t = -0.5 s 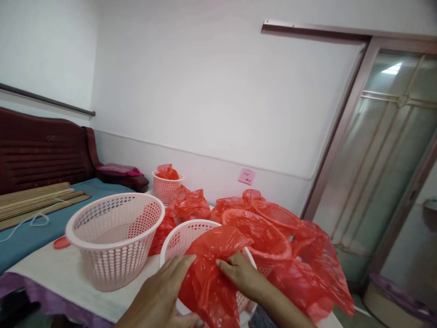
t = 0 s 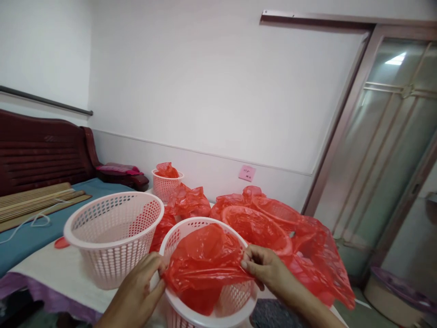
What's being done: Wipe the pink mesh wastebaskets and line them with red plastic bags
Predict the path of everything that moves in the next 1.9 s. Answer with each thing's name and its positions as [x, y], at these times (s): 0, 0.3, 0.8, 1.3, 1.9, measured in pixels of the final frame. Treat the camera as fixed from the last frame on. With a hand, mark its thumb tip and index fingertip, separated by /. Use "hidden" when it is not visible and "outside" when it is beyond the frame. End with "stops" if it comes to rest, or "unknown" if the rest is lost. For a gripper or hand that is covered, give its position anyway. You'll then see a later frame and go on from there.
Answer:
red plastic bag: [205, 266] [208, 269] [214, 287] [216, 289] [202, 276]
left hand: [167, 275]/[166, 283] [167, 267]/[174, 260] [170, 289]/[175, 277] [182, 254]/[188, 256] [176, 272]/[178, 252]
right hand: [237, 260]/[247, 267] [248, 264]/[252, 275] [270, 307]/[269, 321] [264, 312]/outside [246, 263]/[239, 260]

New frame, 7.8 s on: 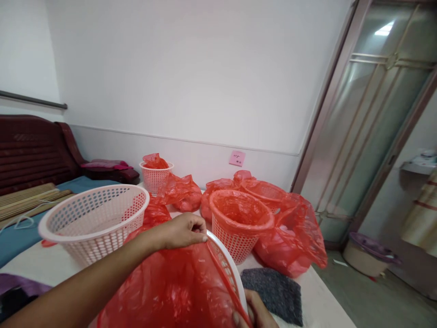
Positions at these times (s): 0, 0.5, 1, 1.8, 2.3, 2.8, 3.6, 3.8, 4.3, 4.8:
pale pink mesh wastebasket: [186, 287] [187, 288] [187, 285] [203, 268] [199, 267] [192, 274] [188, 278] [188, 277] [189, 277] [202, 273]
red plastic bag: [174, 287] [182, 288] [182, 282] [201, 265] [194, 264] [190, 268] [186, 272] [186, 271] [188, 270] [202, 267]
left hand: [206, 239]/[202, 242] [211, 225]/[204, 230] [204, 222]/[195, 226] [213, 211]/[208, 213] [208, 212]/[203, 214] [179, 223]/[171, 225] [178, 224]/[172, 229] [174, 221]/[169, 222] [177, 216]/[171, 222] unknown

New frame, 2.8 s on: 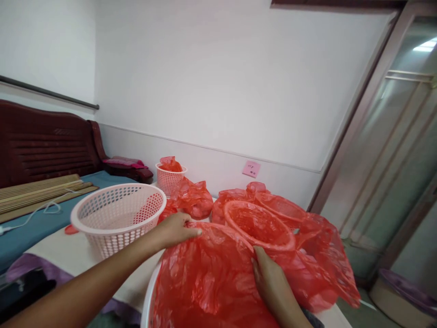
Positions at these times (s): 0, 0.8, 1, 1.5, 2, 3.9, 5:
pale pink mesh wastebasket: [208, 288] [204, 292] [204, 291] [204, 290] [215, 288] [217, 282] [197, 270]
red plastic bag: [206, 281] [202, 285] [202, 284] [203, 283] [215, 281] [220, 273] [203, 254]
left hand: [199, 231]/[190, 231] [199, 232]/[192, 237] [193, 228]/[189, 228] [194, 222]/[188, 228] unknown
right hand: [257, 258]/[250, 255] [254, 260]/[249, 250] [255, 260]/[250, 251] [255, 261]/[250, 250] [260, 257]/[255, 254] [256, 252]/[254, 255] [238, 232]/[240, 229]

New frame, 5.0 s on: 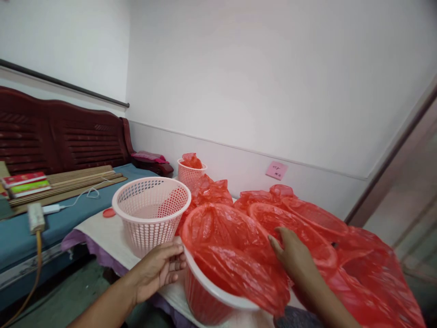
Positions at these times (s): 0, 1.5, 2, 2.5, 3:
left hand: [186, 246]/[184, 248] [190, 244]/[186, 255] [191, 249]/[180, 256] [191, 259]/[181, 266] [196, 252]/[193, 261]
right hand: [269, 237]/[271, 235] [232, 298]/[223, 300] unknown

